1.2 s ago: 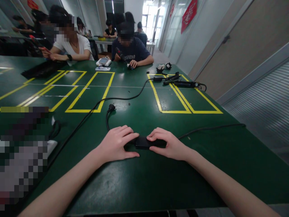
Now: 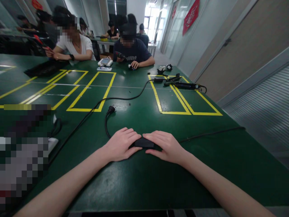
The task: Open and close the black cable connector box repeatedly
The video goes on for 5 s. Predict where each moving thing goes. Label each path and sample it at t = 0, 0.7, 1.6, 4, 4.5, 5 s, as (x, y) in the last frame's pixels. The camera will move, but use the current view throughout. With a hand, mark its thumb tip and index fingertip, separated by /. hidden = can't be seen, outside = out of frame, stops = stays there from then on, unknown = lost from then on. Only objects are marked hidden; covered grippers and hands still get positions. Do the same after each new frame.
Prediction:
black connector box lid: (144, 142) (146, 142) (160, 143) (201, 109) (200, 111) (196, 110)
black connector box base: (144, 146) (146, 146) (160, 146) (196, 115) (193, 114) (189, 114)
circuit board with black power cord: (134, 143) (136, 144) (153, 144) (196, 112) (202, 107) (196, 112)
left hand: (143, 148)/(141, 141) (143, 146)/(146, 138) (145, 150)/(155, 143) (147, 162)/(149, 149) (148, 164)/(148, 149) (148, 167)/(148, 150)
right hand: (146, 150)/(143, 140) (145, 149)/(146, 142) (156, 149)/(163, 142) (204, 110)/(205, 113) (202, 108)/(204, 105) (191, 114)/(194, 112)

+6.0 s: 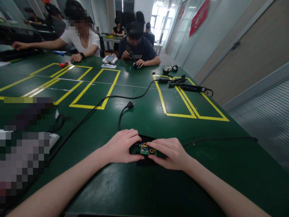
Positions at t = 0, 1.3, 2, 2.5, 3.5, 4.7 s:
black connector box lid: (147, 139) (145, 131) stops
black connector box base: (146, 161) (147, 154) (147, 154) (147, 154) (148, 152) (147, 150)
circuit board with black power cord: (148, 150) (145, 142) (147, 137) (147, 141) (146, 145) (146, 144)
left hand: (143, 157)/(140, 145) (141, 144)/(141, 135) (138, 135)/(137, 137) (135, 141)/(135, 141) (136, 145)/(136, 146) (136, 137)/(137, 139)
right hand: (150, 156)/(144, 146) (152, 147)/(147, 139) (158, 137)/(159, 138) (158, 141)/(159, 140) (156, 142)/(161, 150) (155, 137)/(158, 143)

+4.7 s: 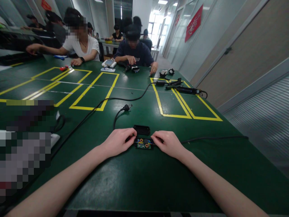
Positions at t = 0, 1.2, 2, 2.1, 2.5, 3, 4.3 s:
black connector box lid: (142, 130) (144, 135) (144, 134) (144, 134) (145, 134) (146, 139) (146, 143)
circuit board with black power cord: (144, 143) (144, 144) (144, 145) (144, 145) (145, 145) (145, 146) (136, 145)
left hand: (134, 138)/(135, 139) (137, 150)/(140, 140) (138, 149)/(140, 140) (138, 149)/(140, 140) (138, 149)/(140, 140) (138, 149)/(138, 144) (142, 148)/(144, 140)
right hand: (152, 137)/(155, 143) (153, 134)/(149, 134) (153, 136)/(149, 133) (153, 135)/(150, 133) (154, 136)/(150, 134) (154, 141)/(154, 142) (147, 148)/(145, 142)

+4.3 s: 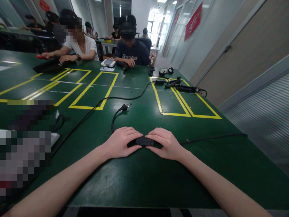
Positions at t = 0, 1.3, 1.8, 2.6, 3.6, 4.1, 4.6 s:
black connector box lid: (144, 140) (146, 138) (144, 138) (155, 122) (216, 109) hidden hidden
black connector box base: (144, 145) (147, 143) (144, 142) (154, 127) (211, 110) hidden hidden
circuit board with black power cord: (135, 143) (138, 141) (135, 140) (145, 121) (210, 102) hidden hidden
left hand: (142, 146)/(143, 139) (146, 145)/(145, 133) (146, 146)/(137, 139) (137, 135)/(142, 130) (140, 139)/(142, 137) stops
right hand: (146, 146)/(145, 140) (149, 142)/(149, 138) (148, 144)/(148, 141) (157, 129)/(154, 119) (201, 111)/(215, 112) unknown

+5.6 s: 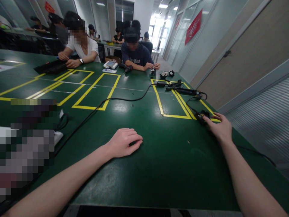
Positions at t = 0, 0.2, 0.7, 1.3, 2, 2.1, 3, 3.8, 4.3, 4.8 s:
black connector box lid: (205, 114) (206, 115) (197, 115) (144, 139) (145, 124) stops
black connector box base: (200, 119) (200, 119) (191, 119) (150, 157) (145, 149) stops
circuit board with black power cord: (204, 116) (211, 116) (199, 118) (148, 150) (149, 143) (149, 144) (143, 141) (142, 139) (141, 139) (140, 136)
left hand: (142, 141)/(142, 142) (142, 141)/(142, 142) (142, 141)/(142, 143) (146, 155)/(144, 145) (143, 156)/(149, 134) (143, 157)/(150, 134) (140, 147)/(145, 134) (132, 137)/(133, 136) (130, 140)/(130, 140) (131, 137)/(131, 136)
right hand: (203, 116)/(211, 113) (207, 116)/(211, 113) (194, 119)/(196, 115) (152, 156)/(144, 149) (154, 148)/(146, 140) (153, 152)/(147, 140) (149, 144)/(145, 144) (151, 141)/(145, 137) (147, 147)/(144, 135) (149, 143)/(145, 132)

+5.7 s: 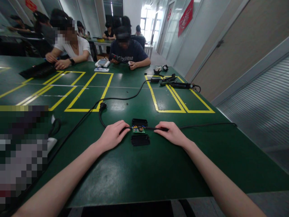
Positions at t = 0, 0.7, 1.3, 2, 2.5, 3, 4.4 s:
black connector box lid: (140, 122) (140, 122) (140, 122) (140, 122) (140, 122) (139, 127) (140, 132)
circuit board with black power cord: (139, 130) (140, 138) (139, 136) (139, 136) (140, 136) (139, 138) (140, 139)
left hand: (129, 129)/(129, 130) (135, 143)/(131, 137) (132, 140)/(133, 132) (131, 133)/(133, 136) (134, 136)/(137, 128) (135, 142)/(139, 133) (137, 143)/(127, 140)
right hand: (154, 130)/(154, 132) (153, 130)/(161, 139) (153, 131)/(161, 139) (148, 134)/(146, 136) (154, 129)/(146, 128) (147, 132)/(143, 132) (147, 134)/(144, 133)

